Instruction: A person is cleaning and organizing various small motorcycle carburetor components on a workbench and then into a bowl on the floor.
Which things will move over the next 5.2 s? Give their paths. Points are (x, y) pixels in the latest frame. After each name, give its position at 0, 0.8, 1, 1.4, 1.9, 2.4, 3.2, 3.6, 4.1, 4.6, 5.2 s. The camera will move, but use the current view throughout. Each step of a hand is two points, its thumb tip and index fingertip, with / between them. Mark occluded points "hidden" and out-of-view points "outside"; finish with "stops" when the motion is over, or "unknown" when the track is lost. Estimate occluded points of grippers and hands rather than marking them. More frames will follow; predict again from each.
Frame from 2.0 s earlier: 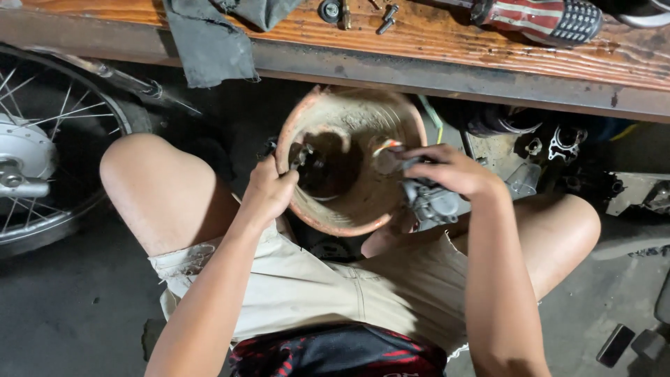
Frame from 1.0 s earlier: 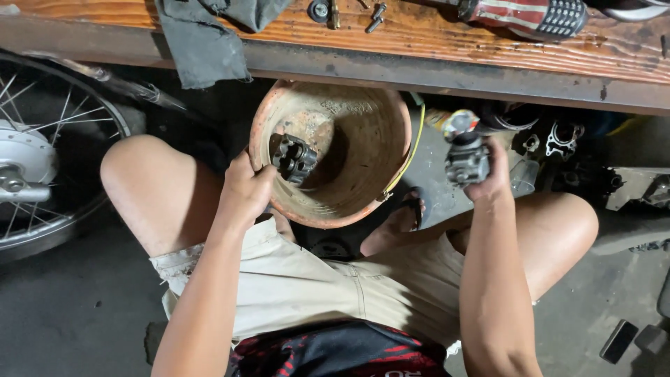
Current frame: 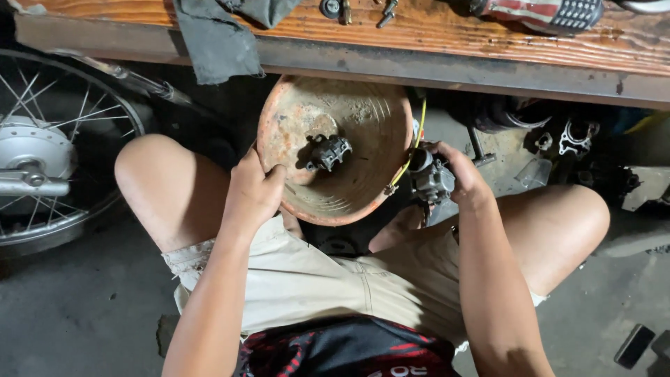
orange plastic bucket: (335, 148) (340, 147) (342, 148) (348, 142) (379, 148) (379, 144) (342, 146) (347, 161) stops
silver carburetor body: (430, 176) (436, 175) (437, 175) (454, 167) (472, 163) (464, 166) (448, 154) (435, 143) (426, 151) (428, 154) (432, 153)
small yellow can: (426, 128) (425, 131) (425, 129) (449, 119) (471, 113) (470, 113) (453, 117) (433, 113) (425, 124) (428, 125) (431, 123)
left hand: (283, 165)/(279, 163) (287, 170)/(282, 162) (289, 170)/(282, 153) (293, 176)/(285, 170) (329, 180)/(333, 185) (325, 177)/(312, 172) (295, 183)/(288, 178) (300, 193)/(295, 192) (297, 195)/(297, 194) (298, 193)/(295, 187) (299, 192)/(297, 187)
right hand: (429, 148)/(428, 153) (440, 146)/(437, 151) (437, 148)/(436, 153) (457, 141)/(448, 143) (484, 133)/(473, 132) (474, 132)/(462, 132) (461, 127)/(451, 127) (451, 120)/(439, 120) (438, 131)/(424, 131) (440, 134)/(426, 134) (444, 132)/(429, 131)

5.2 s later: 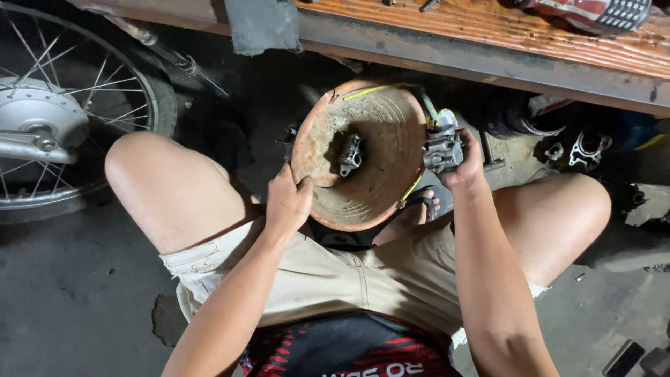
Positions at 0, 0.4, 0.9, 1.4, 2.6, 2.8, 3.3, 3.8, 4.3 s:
orange plastic bucket: (359, 155) (361, 151) (362, 147) (362, 146) (364, 144) (365, 141) (368, 140) (378, 151) (387, 156)
silver carburetor body: (443, 150) (444, 149) (445, 147) (446, 147) (447, 147) (450, 147) (466, 148) (384, 166) (363, 136)
small yellow can: (445, 119) (448, 116) (450, 114) (452, 112) (455, 112) (460, 110) (511, 107) (395, 115) (377, 119)
left hand: (308, 179)/(305, 174) (311, 178)/(306, 178) (310, 177)/(304, 180) (308, 178)/(302, 181) (310, 170)/(305, 171) (307, 161)/(304, 158) (307, 153)/(306, 150) (319, 164)/(317, 167) (325, 167)/(323, 169)
right hand: (457, 129)/(442, 128) (459, 125)/(444, 125) (460, 126)/(446, 123) (462, 128)/(448, 124) (464, 130)/(454, 126) (468, 128)/(459, 124) (501, 127)/(501, 112) (382, 139)/(386, 133) (374, 141)/(376, 129)

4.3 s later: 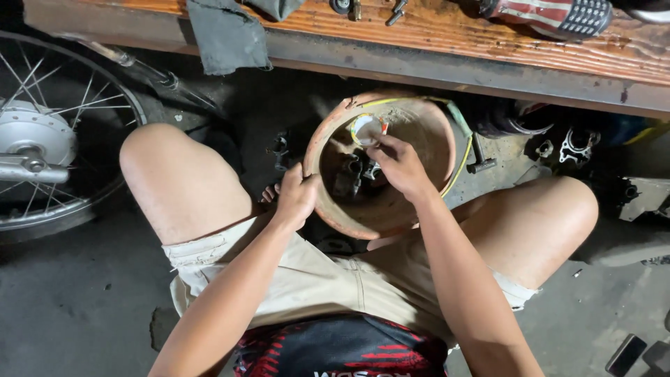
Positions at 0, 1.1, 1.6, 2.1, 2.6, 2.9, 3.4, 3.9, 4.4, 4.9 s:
orange plastic bucket: (380, 164) (375, 133) (366, 121) (363, 116) (363, 123) (369, 129) (356, 142) (364, 140) (359, 135) (365, 103)
small yellow can: (366, 130) (374, 94) stops
dark carburetor with round cap: (281, 152) (281, 152) (281, 152) (267, 136) (281, 148) (271, 91) (354, 144) (349, 124) (353, 96) (353, 96)
left hand: (319, 177)/(319, 179) (291, 98)/(285, 116) (281, 153)/(268, 144) (266, 151)/(269, 157) (284, 156)/(270, 149) (277, 109)/(256, 106) (358, 151)/(346, 143) (330, 137)/(325, 137) (303, 149)/(295, 145) (313, 108)/(307, 107)
right hand: (367, 151)/(368, 138) (428, 153)/(431, 154) (417, 153)/(419, 158) (417, 154)/(418, 161) (416, 155)/(420, 160) (422, 154)/(423, 160) (401, 168)/(397, 169) (405, 169)/(399, 171) (401, 165)/(398, 165) (414, 123)/(416, 119)

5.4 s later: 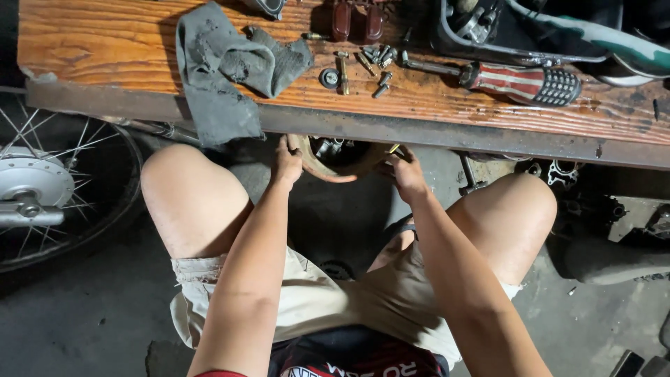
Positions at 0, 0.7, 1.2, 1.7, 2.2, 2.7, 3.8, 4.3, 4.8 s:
orange plastic bucket: (341, 155) (361, 186) stops
gray cloth rag: (230, 68) (230, 68) (230, 68) (258, 43) (225, 32) (500, 5) (639, 38) (555, 67) (584, 34)
red-brown carburetor float: (357, 22) (357, 22) (357, 22) (357, 22) (357, 22) hidden outside (474, 34) outside
left hand: (300, 149)/(289, 138) (329, 150)/(313, 152) (391, 177)/(373, 181) (284, 74)/(227, 5) (233, 47)/(216, 53) outside (476, 28)/outside (542, 21)/outside (516, 42)/outside
right hand: (387, 151)/(397, 145) (385, 158)/(390, 160) (394, 157)/(387, 155) (438, 139)/(427, 127) (429, 93)/(407, 75) outside outside (510, 2)/outside outside

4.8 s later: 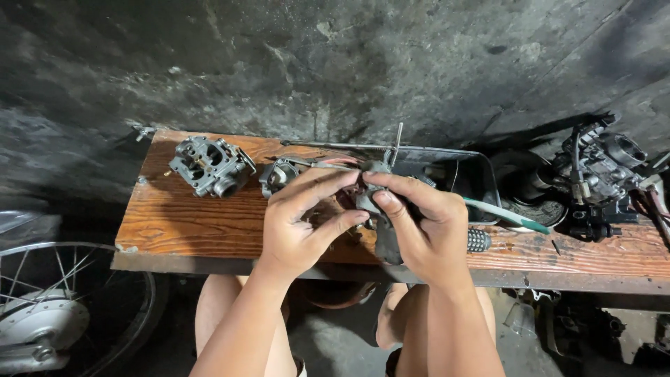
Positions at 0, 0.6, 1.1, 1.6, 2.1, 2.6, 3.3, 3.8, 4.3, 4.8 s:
gray cloth rag: (384, 215) (385, 219) (379, 217) (382, 196) (402, 203) (392, 205) (339, 192) (206, 208) (215, 214) (234, 234)
red-brown carburetor float: (349, 199) (348, 201) (345, 193) (357, 208) (353, 192) (364, 197) (286, 173) (146, 191) (199, 180) (316, 203)
left hand: (365, 217)/(356, 180) (351, 210)/(350, 193) (360, 214)/(357, 167) (360, 221)/(361, 175) (337, 206)/(345, 170) (355, 214)/(357, 176) (266, 193)/(266, 155) (148, 201)/(119, 190) (225, 191)/(185, 168) (319, 207)/(305, 193)
right hand: (376, 192)/(367, 181) (376, 204)/(371, 177) (367, 207)/(368, 198) (372, 203)/(371, 184) (407, 185)/(405, 166) (383, 188)/(385, 181) (352, 167)/(355, 139) (225, 226)/(193, 198) (251, 220)/(238, 208) (312, 215)/(316, 204)

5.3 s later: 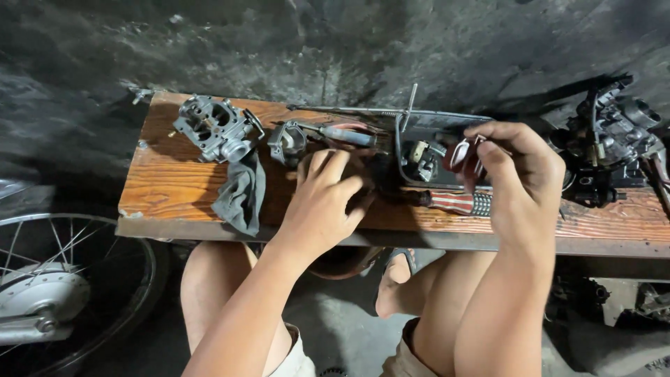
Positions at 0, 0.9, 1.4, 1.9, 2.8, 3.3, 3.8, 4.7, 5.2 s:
red-brown carburetor float: (467, 157) (424, 270) (417, 271) (416, 268) (414, 267) (398, 221) (366, 205) (341, 195) (343, 197)
tiny metal float needle: hidden hidden hidden hidden (360, 195) (370, 178) (351, 184) (331, 182) (337, 180)
left hand: (366, 202)/(362, 189) (362, 199)/(351, 197) (361, 198)/(347, 199) (355, 199)/(346, 198) (356, 193)/(349, 192) (364, 189)/(369, 175) (341, 198)/(335, 188) (327, 195)/(322, 184) (328, 195)/(328, 180)
right hand: (486, 149)/(474, 137) (429, 271)/(397, 217) (421, 270)/(391, 200) (421, 264)/(391, 201) (418, 265)/(389, 208) (415, 225)/(410, 204) (381, 204)/(373, 181) (353, 191)/(353, 178) (356, 194)/(355, 176)

